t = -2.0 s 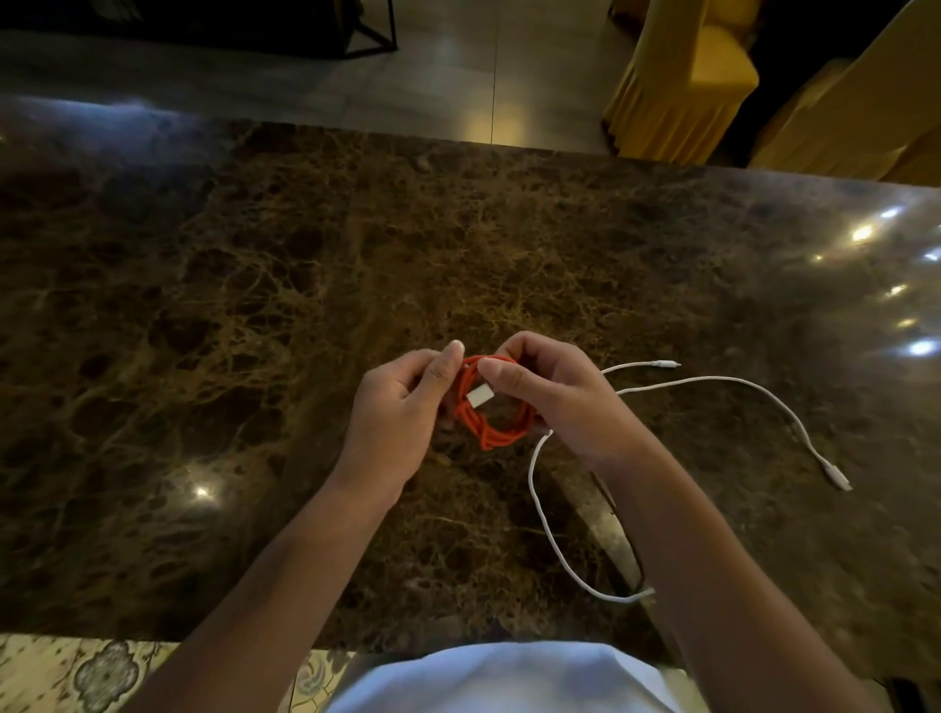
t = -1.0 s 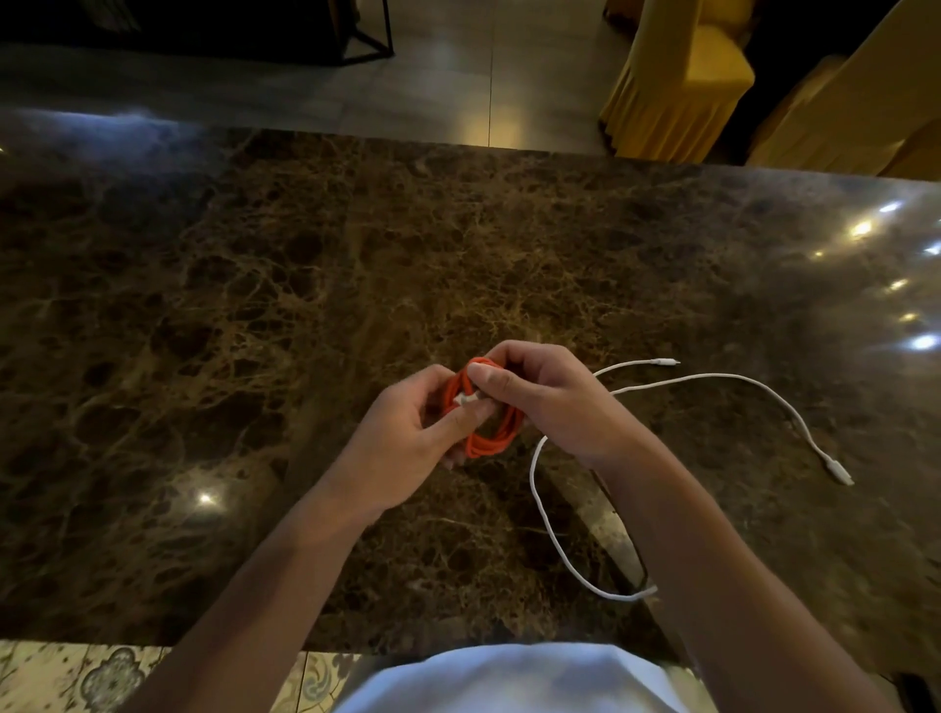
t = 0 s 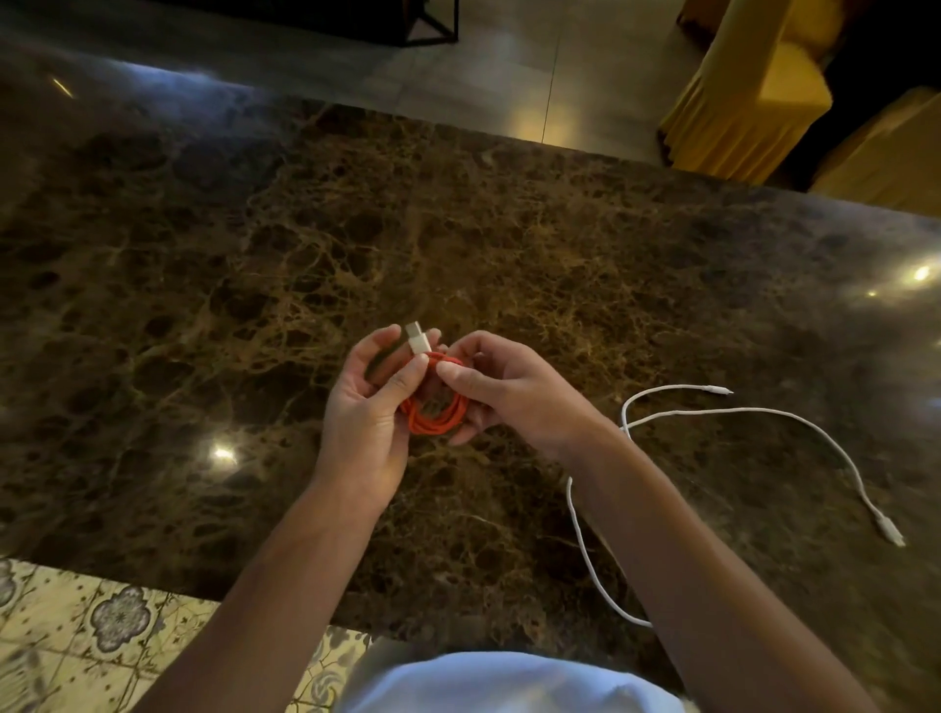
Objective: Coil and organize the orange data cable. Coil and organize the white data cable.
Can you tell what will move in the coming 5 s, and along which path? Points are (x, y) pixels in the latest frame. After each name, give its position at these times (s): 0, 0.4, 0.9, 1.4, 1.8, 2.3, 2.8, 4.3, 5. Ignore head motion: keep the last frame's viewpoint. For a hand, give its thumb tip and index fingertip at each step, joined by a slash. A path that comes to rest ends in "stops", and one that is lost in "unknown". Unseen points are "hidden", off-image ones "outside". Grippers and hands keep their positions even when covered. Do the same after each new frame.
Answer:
orange data cable: (434, 394) (423, 407) (359, 355) (193, 289) (196, 292) stops
white data cable: (641, 420) (641, 420) (641, 420) (641, 420) (641, 420) (641, 420) (641, 420) (680, 512) (826, 548)
left hand: (420, 363)/(404, 329) (400, 370)/(384, 334) (321, 326)/(309, 304) (137, 271)/(141, 245) (156, 295)/(155, 278) (137, 306)/(135, 281) (128, 309)/(109, 282) (659, 509)/(701, 485) (787, 551)/(787, 577)
right hand: (444, 368)/(443, 371) (444, 369)/(428, 383) (360, 320)/(356, 342) (190, 253)/(210, 280) (187, 258)/(197, 253) (190, 273)/(206, 234) (213, 256)/(227, 217) (716, 564)/(697, 562) outside

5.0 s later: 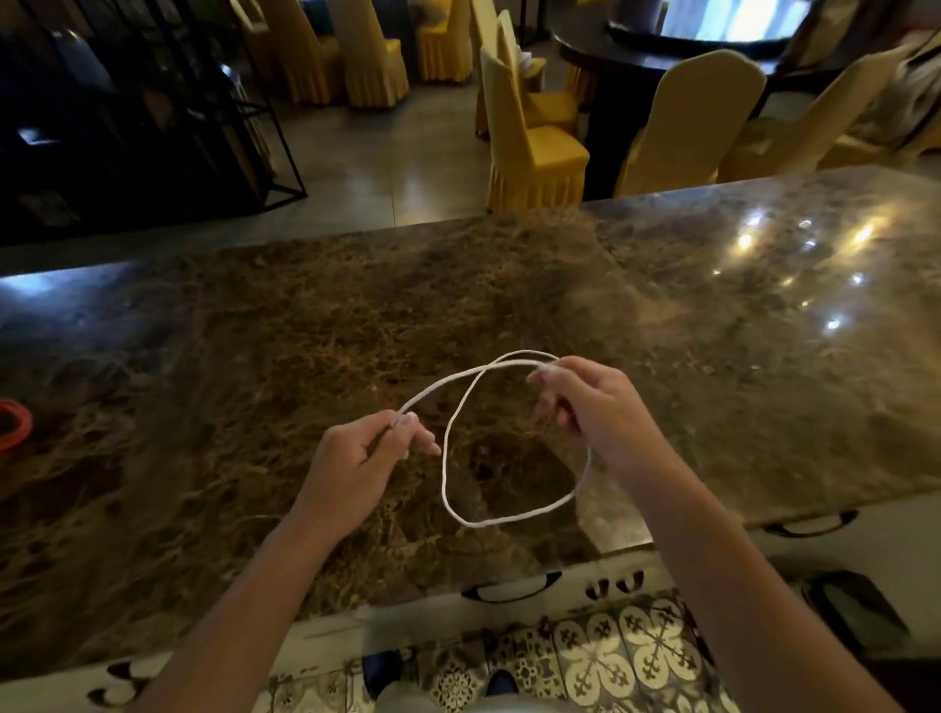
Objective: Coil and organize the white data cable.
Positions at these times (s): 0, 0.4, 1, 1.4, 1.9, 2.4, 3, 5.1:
white data cable: (493, 419) (485, 450) (487, 487) (475, 464) (459, 452) (407, 482) (391, 484) (374, 461)
left hand: (407, 415)/(431, 439) (445, 429)/(475, 444) (568, 568)/(602, 481) (457, 446)/(450, 345) (462, 515)/(495, 514) (469, 510)/(509, 441) (443, 484)/(440, 379) (406, 402)/(404, 347)
right hand: (546, 369)/(528, 378) (426, 424)/(451, 442) (447, 440)/(459, 471) (449, 466)/(461, 509) (465, 488)/(453, 496) (461, 443)/(464, 473) (421, 530)/(447, 542) (413, 524)/(395, 536)

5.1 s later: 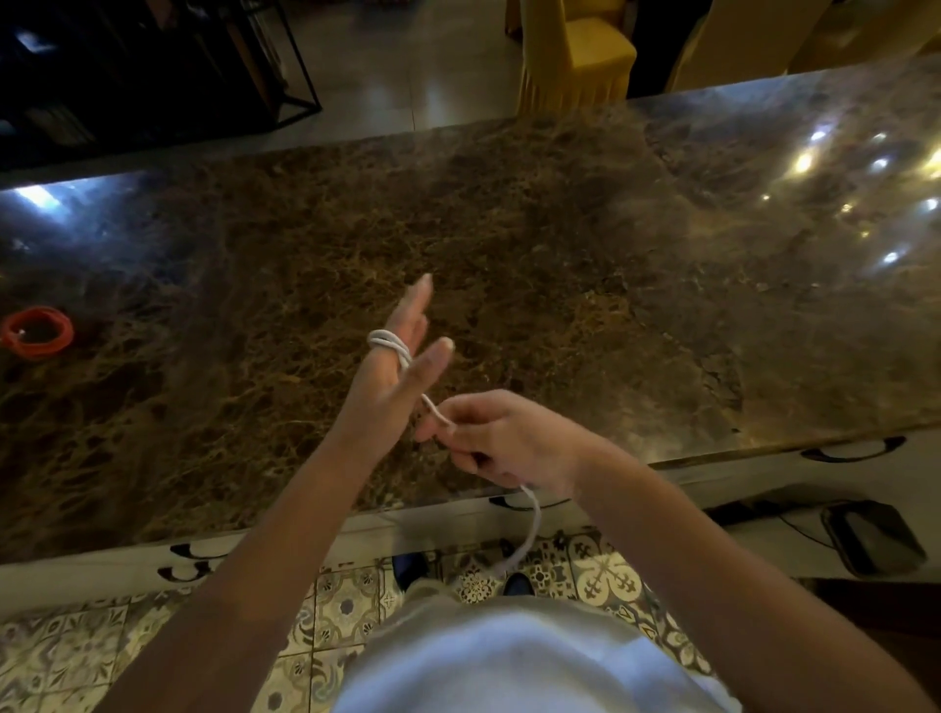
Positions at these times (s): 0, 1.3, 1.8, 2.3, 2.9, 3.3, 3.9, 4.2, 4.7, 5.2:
white data cable: (407, 368) (432, 348) (472, 396) (535, 461) (468, 363) (438, 336) (426, 349) (414, 339) (459, 375) (453, 372)
left hand: (444, 299)/(437, 250) (342, 264)/(494, 281) (472, 334)/(550, 363) (509, 377)/(621, 449) (359, 260)/(575, 290) (347, 268)/(494, 267) (334, 265)/(463, 283) (301, 277)/(436, 290) (378, 310)/(508, 312) (363, 278)/(493, 306)
right hand: (447, 429)/(430, 440) (461, 397)/(461, 432) (491, 375)/(489, 394) (500, 323)/(492, 341) (498, 376)/(508, 415) (504, 392)/(501, 386) (475, 413)/(480, 428) (495, 428)/(508, 440) (509, 367)/(501, 370) (504, 380)/(480, 370)

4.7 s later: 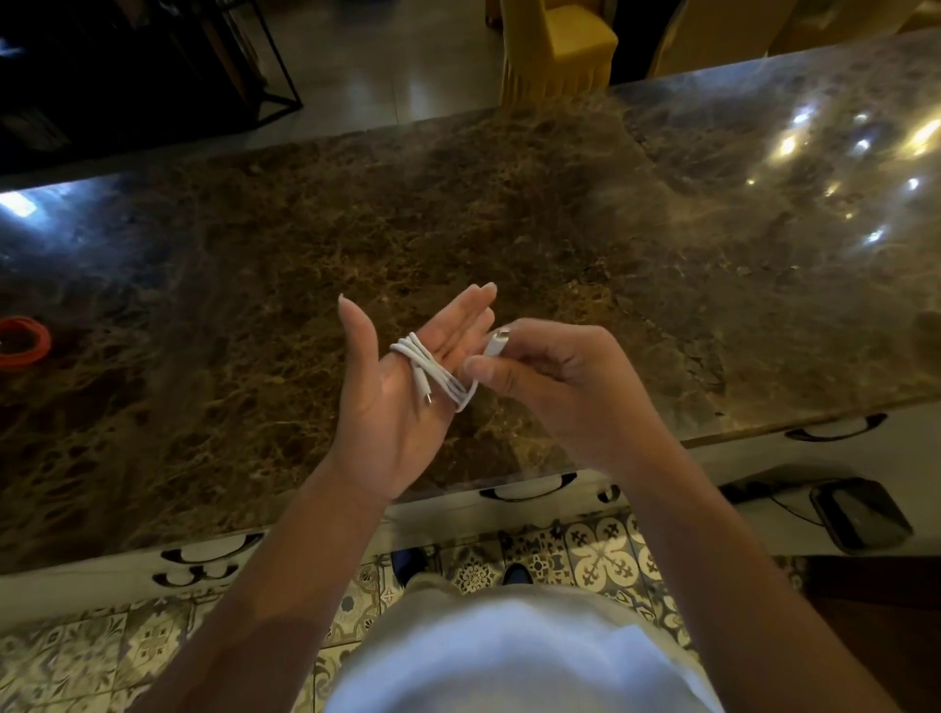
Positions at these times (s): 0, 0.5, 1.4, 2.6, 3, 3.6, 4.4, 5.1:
white data cable: (435, 370) (429, 368) (420, 369) (399, 358) (409, 360) (380, 366) (410, 365) (425, 398)
left hand: (347, 309)/(484, 305) (329, 277)/(470, 300) (332, 300)/(474, 302) (308, 316)/(420, 277) (321, 313)/(434, 277) (325, 298)/(434, 332) (299, 293)/(478, 288) (419, 321)/(497, 341)
right hand: (486, 361)/(478, 364) (480, 374)/(456, 365) (452, 384)/(460, 337) (471, 370)/(466, 388) (438, 386)/(471, 401) (424, 406)/(401, 396) (447, 349)/(456, 339) (439, 403)/(435, 390)

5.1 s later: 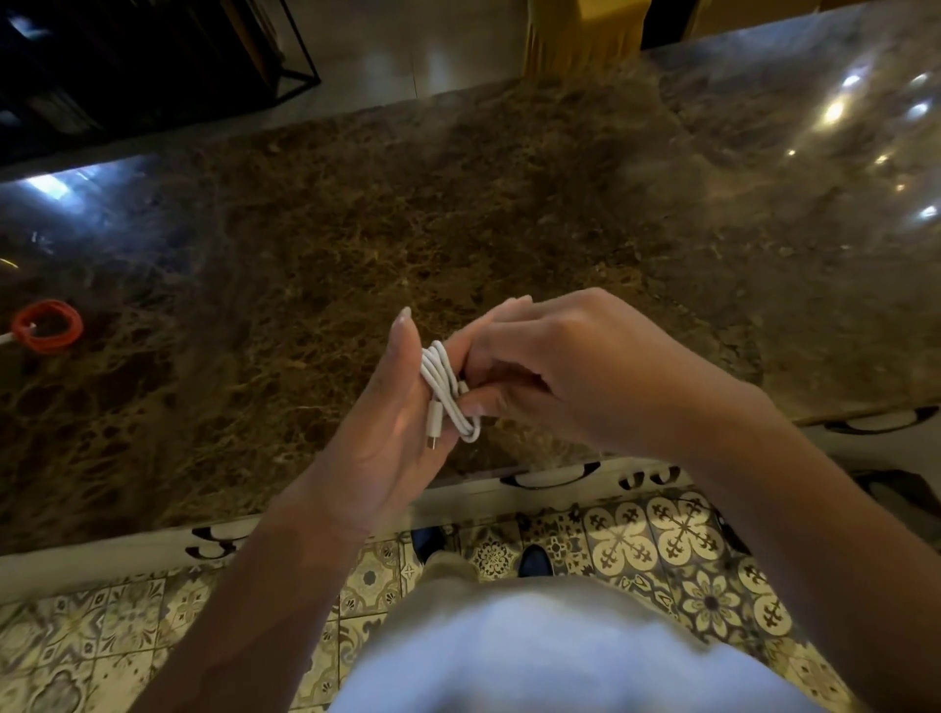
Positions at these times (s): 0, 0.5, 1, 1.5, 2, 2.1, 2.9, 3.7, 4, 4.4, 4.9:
white data cable: (447, 391) (424, 383) (431, 347) (432, 348) (406, 338) (395, 339) (382, 353) (415, 433) (401, 437) (391, 436) (406, 427)
left hand: (441, 313)/(521, 330) (411, 294)/(522, 318) (422, 278)/(507, 278) (423, 303)/(481, 272) (338, 268)/(445, 274) (323, 278)/(443, 275) (357, 270)/(478, 305) (434, 329)/(540, 455) (416, 334)/(510, 482) (405, 339)/(438, 480) (415, 349)/(428, 484)
right hand: (461, 398)/(457, 383) (453, 385)/(462, 384) (467, 361)/(442, 371) (461, 351)/(447, 365) (467, 364)/(470, 359) (469, 369)/(470, 374) (534, 301)/(520, 346) (453, 370)/(449, 408) (453, 384)/(451, 413) (430, 391)/(443, 422) (430, 394)/(453, 413)

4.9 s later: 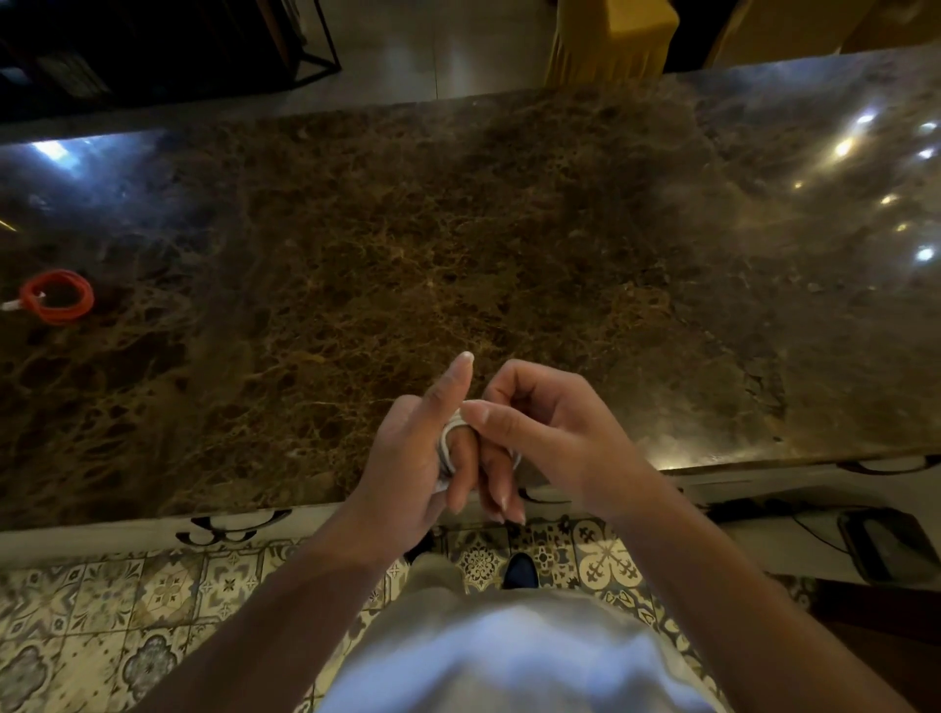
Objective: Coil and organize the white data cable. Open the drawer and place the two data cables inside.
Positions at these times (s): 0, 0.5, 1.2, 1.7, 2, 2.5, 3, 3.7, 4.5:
white data cable: (462, 441) (478, 420) (467, 380) (312, 333) (191, 314) (127, 324) stops
left hand: (466, 359)/(468, 497) (466, 361)/(470, 466) (437, 389)/(447, 360) (274, 342)/(259, 307) (145, 317)/(114, 295) (87, 327)/(69, 320) (86, 318)/(69, 325) (223, 298)/(228, 275) (486, 445)/(477, 381)
right hand: (473, 404)/(492, 425) (477, 396)/(496, 405) (478, 342)/(488, 366) (329, 324)/(325, 294) (202, 300)/(201, 282) (128, 304)/(128, 293) (117, 300)/(136, 291) (288, 296)/(309, 277) (603, 520)/(625, 494)

